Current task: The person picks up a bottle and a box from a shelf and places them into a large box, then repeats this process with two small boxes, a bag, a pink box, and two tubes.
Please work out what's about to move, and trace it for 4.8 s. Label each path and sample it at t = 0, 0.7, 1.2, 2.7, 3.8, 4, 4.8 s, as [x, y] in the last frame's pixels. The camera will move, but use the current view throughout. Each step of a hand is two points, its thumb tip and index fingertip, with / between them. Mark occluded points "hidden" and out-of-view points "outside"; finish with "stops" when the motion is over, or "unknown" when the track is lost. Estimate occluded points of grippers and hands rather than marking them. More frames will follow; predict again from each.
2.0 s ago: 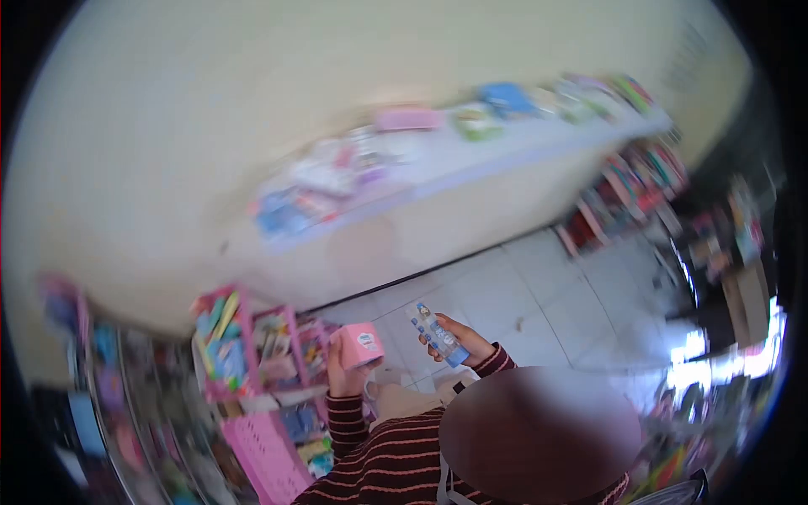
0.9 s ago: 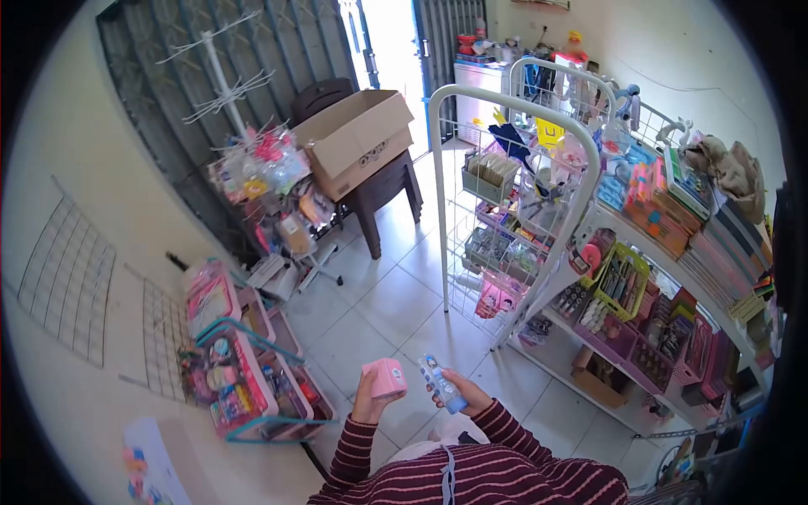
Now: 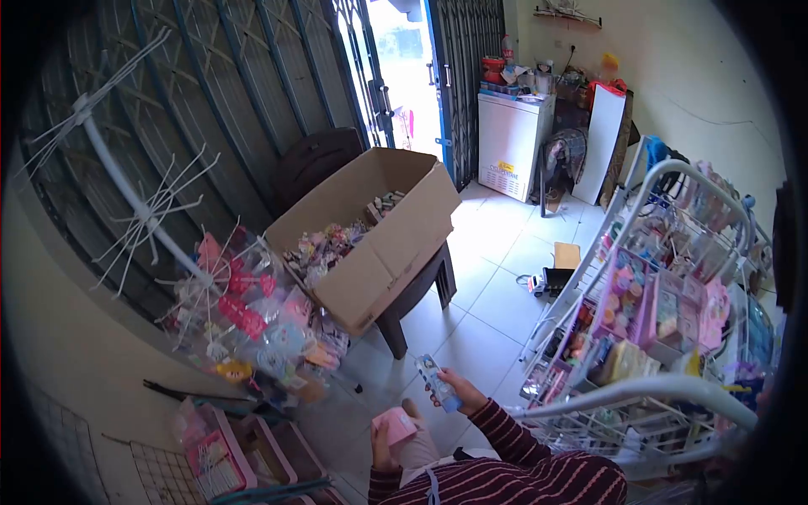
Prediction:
small pink box: [395, 427] [352, 222] [375, 204] hidden hidden hidden hidden
light blue bottle: [437, 384] [408, 213] hidden hidden hidden hidden hidden
left hand: [384, 421]/[387, 412] [354, 234]/[354, 213] [380, 197]/[374, 205] [343, 335]/[333, 333] unknown
right hand: [440, 373]/[432, 376] [409, 216]/[408, 208] [396, 176]/[396, 173] [329, 296]/[318, 304] unknown

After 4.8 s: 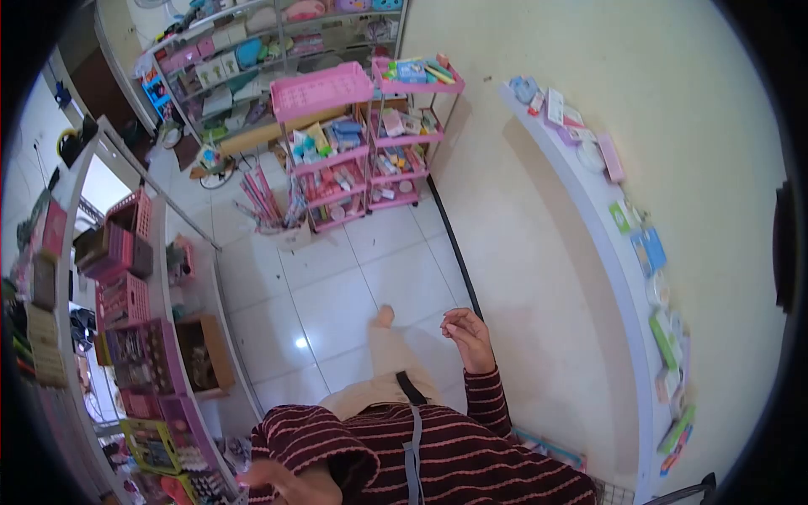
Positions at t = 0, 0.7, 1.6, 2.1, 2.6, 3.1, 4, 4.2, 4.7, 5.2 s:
blue illustrated box: [409, 72] [409, 72] [416, 72] [415, 60] [404, 80] [438, 182] outside outside outside hidden
teal tube with red cap: hidden [444, 40] [435, 48] [453, 31] [444, 89] [421, 218] outside outside outside hidden
left hand: [241, 466]/[149, 490] [380, 104]/[367, 96] [418, 80]/[415, 56] [420, 66]/[413, 49] [397, 60]/[417, 82] [429, 160]/[458, 196] outside outside outside unknown
right hand: [452, 327]/[451, 316] [452, 105]/[451, 101] [434, 74]/[439, 62] [449, 51]/[453, 43] [458, 113]/[446, 109] [445, 249]/[438, 229] outside outside outside unknown

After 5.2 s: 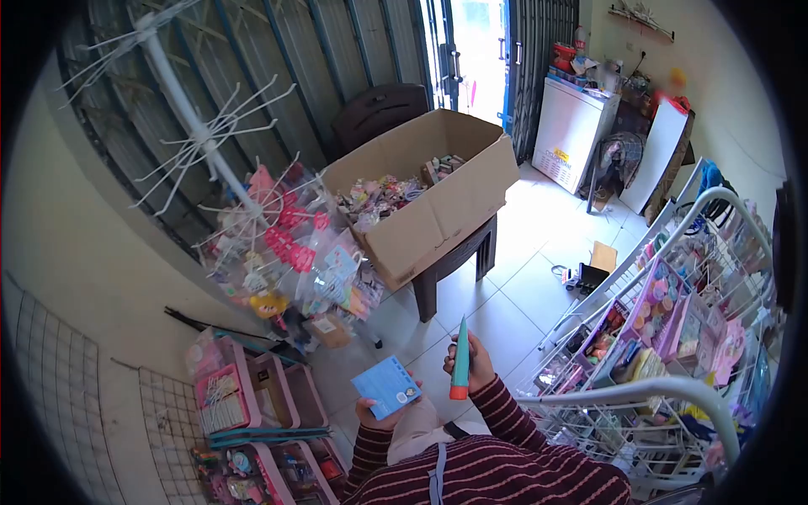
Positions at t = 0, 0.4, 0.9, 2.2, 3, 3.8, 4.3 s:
blue illustrated box: [386, 386] [407, 254] [411, 148] hidden hidden hidden hidden
teal tube with red cap: [461, 361] [467, 260] [470, 127] [458, 140] hidden hidden hidden
left hand: [375, 400]/[398, 366] [392, 261]/[415, 241] [407, 143]/[413, 146] [451, 131]/[452, 137] [486, 490]/[459, 502] outside unknown
right hand: [469, 332]/[454, 339] [479, 236]/[466, 240] [477, 111]/[471, 114] [447, 114]/[444, 118] [350, 397]/[361, 417] unknown

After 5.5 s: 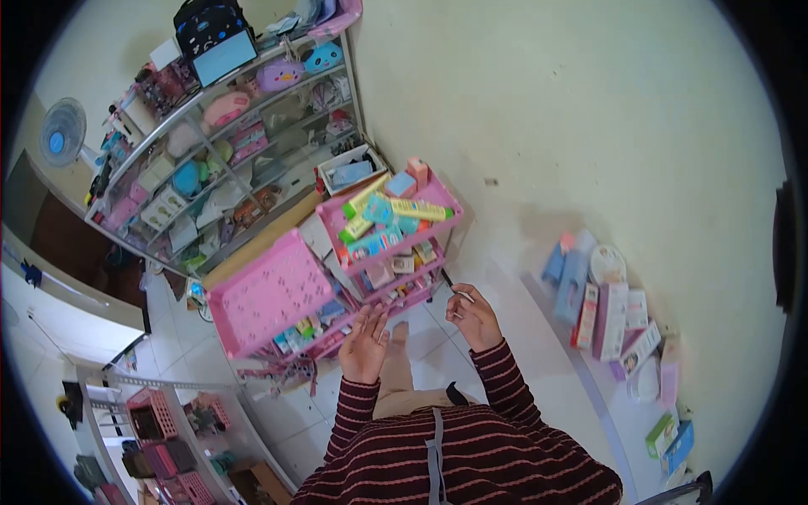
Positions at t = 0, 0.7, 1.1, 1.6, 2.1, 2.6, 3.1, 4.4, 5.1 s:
teal tube with red cap: [385, 212] [390, 208] [387, 206] [462, 346] outside outside hidden hidden hidden
yellow tube with green cap: [419, 210] [409, 205] [412, 192] [495, 385] outside outside hidden hidden hidden
left hand: [357, 328]/[368, 308] [383, 216]/[387, 207] [383, 214]/[378, 200] [469, 341]/[479, 349] outside outside unknown
right hand: [465, 301]/[457, 288] [427, 216]/[421, 196] [421, 205]/[423, 187] [495, 391]/[495, 380] outside outside unknown

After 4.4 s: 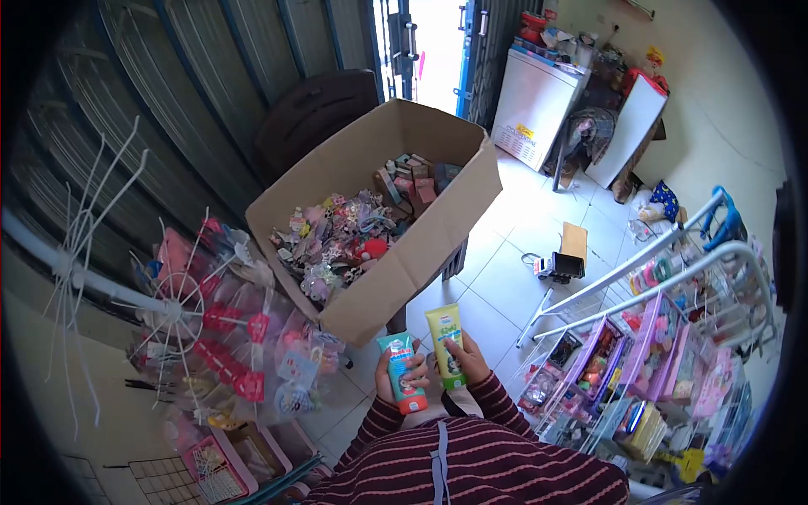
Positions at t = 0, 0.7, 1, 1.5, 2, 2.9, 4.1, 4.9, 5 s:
teal tube with red cap: [403, 372] [406, 132] [430, 172] [443, 200] [408, 149] hidden hidden hidden hidden
yellow tube with green cap: [448, 345] [434, 118] [440, 162] [445, 185] [417, 139] hidden hidden hidden hidden
left hand: [387, 350]/[417, 343] [417, 129]/[397, 128] [439, 175]/[415, 166] [447, 210]/[433, 192] [399, 155]/[386, 146] outside unknown
right hand: [449, 338]/[441, 336] [435, 123]/[437, 120] [441, 167]/[443, 161] [451, 186]/[449, 186] [442, 107]/[433, 111] outside unknown

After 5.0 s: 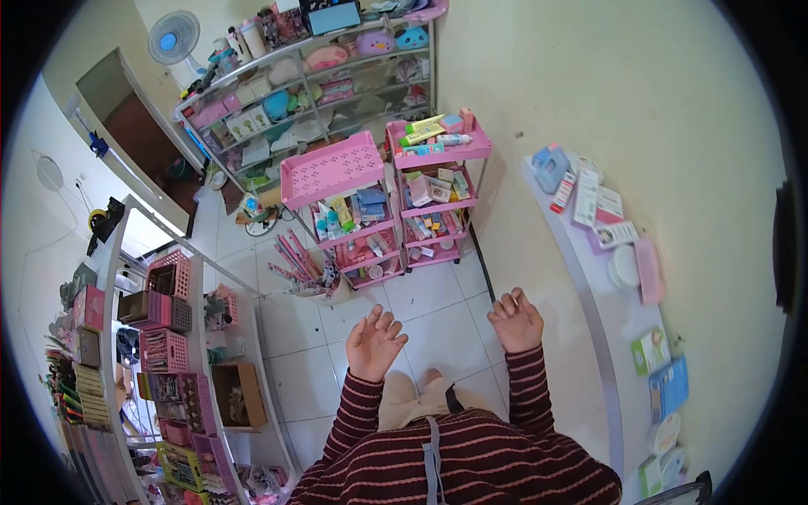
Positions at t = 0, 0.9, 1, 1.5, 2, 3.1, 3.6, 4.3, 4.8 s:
yellow tube with green cap: [424, 122] [424, 122] [424, 122] [434, 121] [424, 106] [405, 385] outside outside hidden
yellow tube with green cap: [422, 134] [422, 134] [422, 134] [435, 130] [426, 121] [381, 419] outside outside hidden
left hand: [365, 321]/[380, 314] [375, 111]/[380, 111] [395, 108]/[398, 107] [433, 123]/[431, 118] [425, 105]/[423, 106] [410, 391]/[422, 406] outside outside unknown
right hand: [526, 301]/[516, 298] [444, 128]/[442, 126] [442, 130]/[441, 127] [432, 132]/[439, 135] [433, 122]/[436, 123] [400, 439]/[412, 422] outside outside unknown

